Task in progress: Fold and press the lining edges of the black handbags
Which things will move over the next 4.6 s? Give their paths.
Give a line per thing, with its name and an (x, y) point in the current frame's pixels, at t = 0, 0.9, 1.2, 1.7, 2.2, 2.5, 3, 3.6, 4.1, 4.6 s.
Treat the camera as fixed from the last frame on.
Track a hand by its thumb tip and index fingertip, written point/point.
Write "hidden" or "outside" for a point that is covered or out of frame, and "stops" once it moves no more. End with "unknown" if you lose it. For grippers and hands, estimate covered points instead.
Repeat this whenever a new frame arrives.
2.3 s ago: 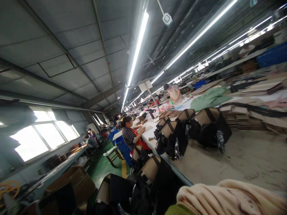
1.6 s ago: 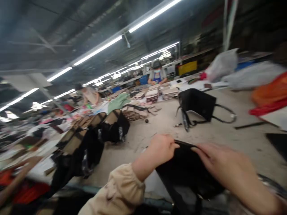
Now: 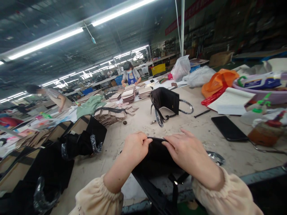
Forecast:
black handbag with wrapped handles: (164, 170) (161, 173) (159, 172) (167, 171) (167, 170) (167, 172) (166, 173) (181, 172) stops
left hand: (150, 139)/(146, 146) (148, 141)/(146, 147) (143, 143)/(140, 150) (150, 137)/(145, 144) (150, 136)/(146, 142) (149, 136)/(146, 142) (148, 150)/(148, 151) (160, 144)/(160, 138) (158, 137)/(154, 142) (158, 137)/(154, 142)
right hand: (167, 142)/(165, 143) (155, 141)/(156, 143) (157, 141)/(158, 147) (164, 140)/(165, 146) (162, 140)/(160, 137) (156, 138)/(157, 141) (160, 138)/(161, 144) (173, 134)/(174, 140) stops

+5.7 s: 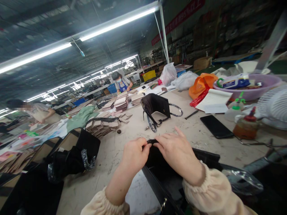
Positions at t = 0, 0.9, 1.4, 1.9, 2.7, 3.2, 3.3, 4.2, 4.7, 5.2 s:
left hand: (149, 144)/(146, 151) (150, 141)/(150, 143) (149, 144)/(151, 146) (147, 144)/(147, 145) (148, 143)/(151, 146) (147, 141)/(147, 145) (147, 141)/(147, 146) (147, 143)/(147, 147) stops

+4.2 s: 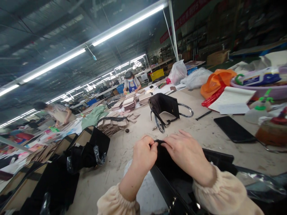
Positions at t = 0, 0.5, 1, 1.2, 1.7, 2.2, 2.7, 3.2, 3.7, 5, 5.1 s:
black handbag with wrapped handles: (184, 179) (183, 178) (183, 180) (183, 180) (180, 180) (170, 183) (169, 190) (174, 193) (174, 191) (177, 187) (178, 186)
left hand: (155, 143)/(154, 147) (155, 143)/(155, 148) (154, 144)/(154, 148) (154, 144)/(155, 149) (150, 155)/(145, 142) (139, 162)/(138, 150) (137, 163)/(138, 155) (134, 162)/(132, 175) (137, 161)/(136, 155) (146, 151)/(145, 152) (146, 150)/(146, 151)
right hand: (165, 143)/(166, 146) (165, 141)/(165, 145) (165, 142)/(166, 146) (163, 144)/(158, 141) (163, 143)/(159, 144) (161, 146)/(156, 147) (159, 148)/(156, 149) (159, 149)/(157, 153) (159, 149)/(158, 154) (158, 146)/(157, 150) (158, 146)/(156, 149)

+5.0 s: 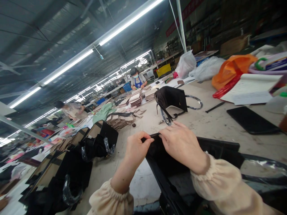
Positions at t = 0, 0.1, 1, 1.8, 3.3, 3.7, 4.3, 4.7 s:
black handbag with wrapped handles: (183, 172) (183, 172) (185, 169) (184, 168) (179, 167) (181, 167) (181, 167) (185, 172)
left hand: (151, 140)/(151, 140) (152, 139)/(151, 140) (152, 137)/(151, 139) (152, 135)/(152, 138) (151, 136)/(152, 131) (153, 136)/(157, 136) (152, 134)/(156, 138) (148, 150)/(149, 135)

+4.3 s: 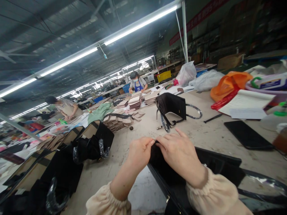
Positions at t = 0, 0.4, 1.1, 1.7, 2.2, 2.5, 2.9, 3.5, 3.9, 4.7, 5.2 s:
black handbag with wrapped handles: (182, 179) (185, 186) (188, 183) (187, 182) (188, 183) (188, 183) (188, 182) (186, 193) outside outside outside
left hand: (152, 141)/(155, 145) (147, 158)/(149, 142) (152, 146)/(150, 151) (153, 144)/(151, 151) (151, 144)/(149, 152) (151, 144)/(146, 150) (152, 143)/(147, 147) (146, 153)/(142, 156) (121, 186)/(116, 188) (120, 176)/(120, 175) (124, 173)/(122, 174)
right hand: (160, 143)/(159, 145) (168, 143)/(168, 148) (169, 141)/(169, 145) (170, 141)/(170, 145) (170, 141)/(171, 146) (170, 141)/(171, 145) (169, 140)/(170, 145) (159, 147)/(162, 147) (134, 176)/(140, 169) (133, 170)/(137, 162) (131, 170)/(131, 162)

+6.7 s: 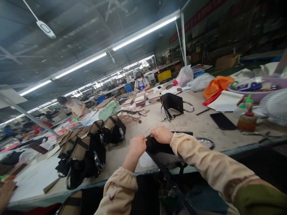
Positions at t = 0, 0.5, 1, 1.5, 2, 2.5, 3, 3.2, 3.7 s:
left hand: (145, 139)/(143, 142) (149, 137)/(148, 139) (149, 136)/(148, 140) (149, 136)/(149, 139) (134, 135)/(136, 145) (143, 140)/(141, 145) (142, 140)/(141, 143) stops
right hand: (151, 136)/(152, 137) (152, 135)/(152, 137) (151, 140)/(152, 137) (152, 135)/(152, 136) (151, 134)/(153, 136) (152, 135)/(153, 136) (155, 136)/(150, 129) (151, 135)/(151, 135) (149, 134)/(152, 135)

